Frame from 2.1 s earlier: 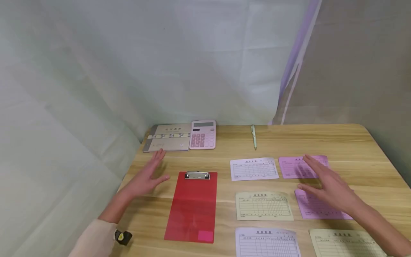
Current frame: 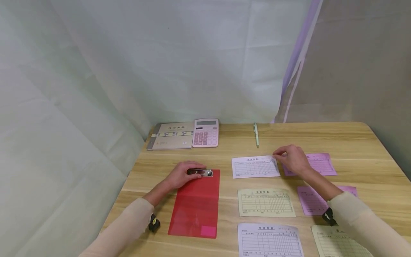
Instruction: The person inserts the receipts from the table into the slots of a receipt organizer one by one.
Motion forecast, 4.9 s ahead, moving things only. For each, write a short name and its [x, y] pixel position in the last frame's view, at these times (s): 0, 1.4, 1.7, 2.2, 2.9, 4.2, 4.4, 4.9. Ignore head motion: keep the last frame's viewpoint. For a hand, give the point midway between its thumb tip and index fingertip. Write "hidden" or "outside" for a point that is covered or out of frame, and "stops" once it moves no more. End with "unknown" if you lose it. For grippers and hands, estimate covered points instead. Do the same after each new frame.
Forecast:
white paper receipt: [256, 167] [248, 160] [236, 164] [219, 177] [213, 189] [200, 191] [200, 191] [198, 187]
right hand: [268, 156] [261, 148] [249, 152] [231, 164] [222, 174] [210, 177] stops

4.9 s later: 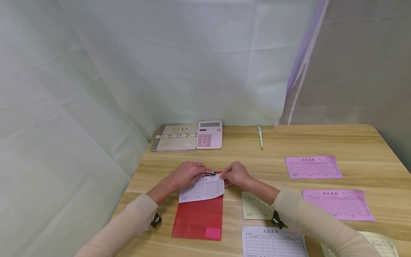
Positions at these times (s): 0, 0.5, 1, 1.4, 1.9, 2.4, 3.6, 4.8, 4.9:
right hand: [214, 178] [214, 176] [213, 176] [213, 177] [213, 177] [215, 177] [224, 163] [278, 184] [280, 186]

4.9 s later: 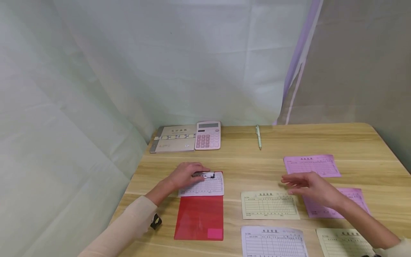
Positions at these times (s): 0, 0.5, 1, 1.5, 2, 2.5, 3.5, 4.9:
yellow paper receipt: [270, 205] [270, 205] [269, 206] [270, 201] [272, 203] [269, 203] [250, 191] [202, 194]
right hand: [278, 185] [279, 191] [280, 192] [280, 188] [280, 190] [281, 193] [264, 177] [212, 179]

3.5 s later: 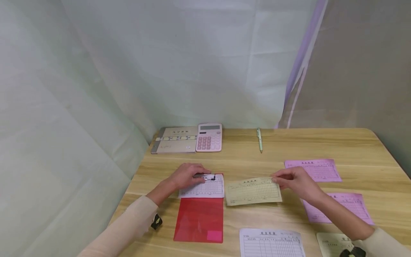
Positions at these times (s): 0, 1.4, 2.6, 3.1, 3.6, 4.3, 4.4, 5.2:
yellow paper receipt: [253, 191] [204, 194] [202, 188] stops
right hand: [265, 180] [212, 180] [213, 179] [213, 179] [213, 180] [216, 172] [217, 173] [212, 182]

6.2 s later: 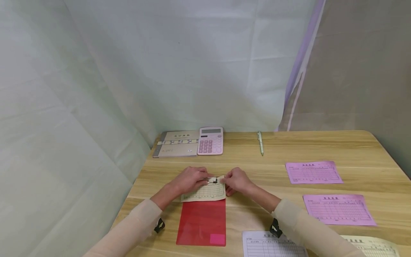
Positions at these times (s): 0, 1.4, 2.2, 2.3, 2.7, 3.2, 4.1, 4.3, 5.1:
right hand: [214, 185] [215, 184] [215, 184] [215, 184] [216, 184] [240, 163] [288, 210] [290, 222] [286, 234]

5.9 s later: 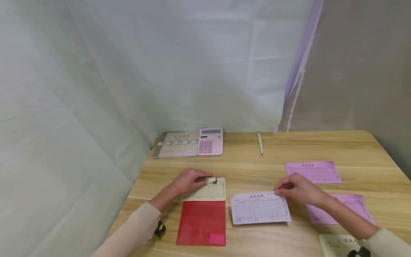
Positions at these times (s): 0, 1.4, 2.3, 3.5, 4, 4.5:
white paper receipt: [260, 208] [253, 194] [247, 183] [208, 199] [208, 197] [207, 196]
right hand: [268, 195] [264, 185] [255, 169] [216, 182] stops

